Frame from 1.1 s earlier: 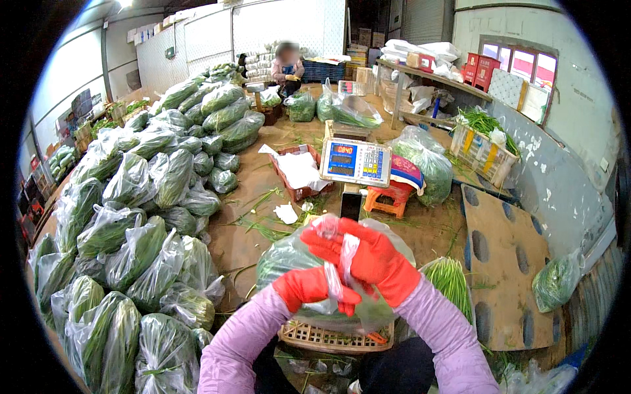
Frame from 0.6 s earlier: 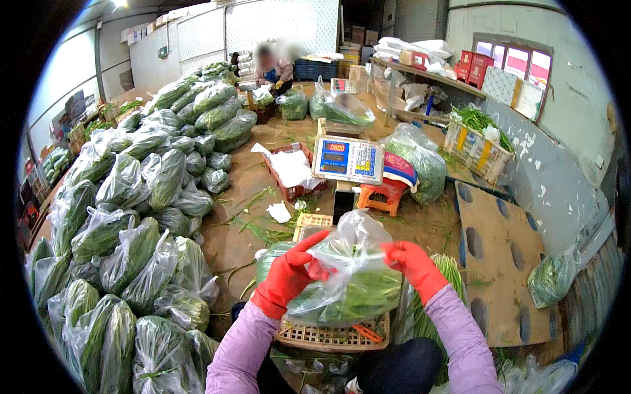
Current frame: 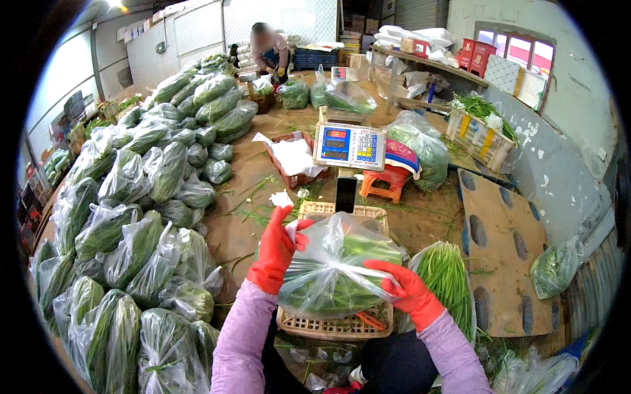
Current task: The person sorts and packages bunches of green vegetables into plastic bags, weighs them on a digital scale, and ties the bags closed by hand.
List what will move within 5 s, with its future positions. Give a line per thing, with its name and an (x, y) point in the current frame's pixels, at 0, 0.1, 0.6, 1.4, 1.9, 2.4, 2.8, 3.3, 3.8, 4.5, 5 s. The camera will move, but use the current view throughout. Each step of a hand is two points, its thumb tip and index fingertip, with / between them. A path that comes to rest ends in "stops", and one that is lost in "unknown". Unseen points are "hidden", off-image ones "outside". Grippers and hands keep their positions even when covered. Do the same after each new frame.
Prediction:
clear plastic bag filled with green vegetables: (335, 270) (334, 267) (332, 266) (333, 268) (353, 333) (113, 133) (70, 179) hidden hidden hidden hidden
empty translucent plastic bag: hidden hidden hidden hidden hidden hidden hidden outside outside outside (538, 375)
left hand: (285, 213)/(293, 210) (321, 232)/(328, 211) (346, 284)/(354, 272) (284, 258)/(275, 226) (366, 298)/(367, 289) (82, 187)/(68, 189) (230, 272)/(220, 257) (270, 295)/(276, 284) (253, 291)/(256, 280) (290, 289)/(296, 280) (405, 364)/(413, 333)
right hand: (384, 278)/(372, 262) (368, 281)/(358, 251) (349, 272)/(338, 237) (405, 255)/(406, 248) (441, 244)/(439, 235) (410, 244)/(409, 236) (430, 271)/(427, 263) outside outside outside (494, 382)/(497, 382)

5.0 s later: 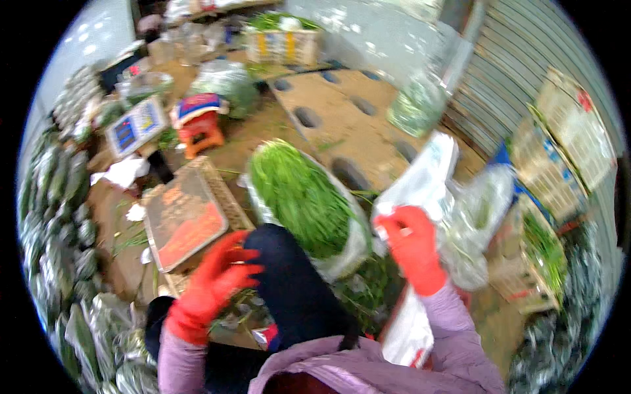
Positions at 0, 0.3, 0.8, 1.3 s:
empty translucent plastic bag: (419, 187) (168, 204) (162, 264) (155, 265)
left hand: (241, 266)/(236, 233) (170, 251)/(170, 242) (137, 279)/(143, 275) (140, 277)/(148, 274)
right hand: (386, 227)/(391, 226) (209, 278)/(200, 272) (205, 269)/(206, 268) (195, 280)/(184, 264)

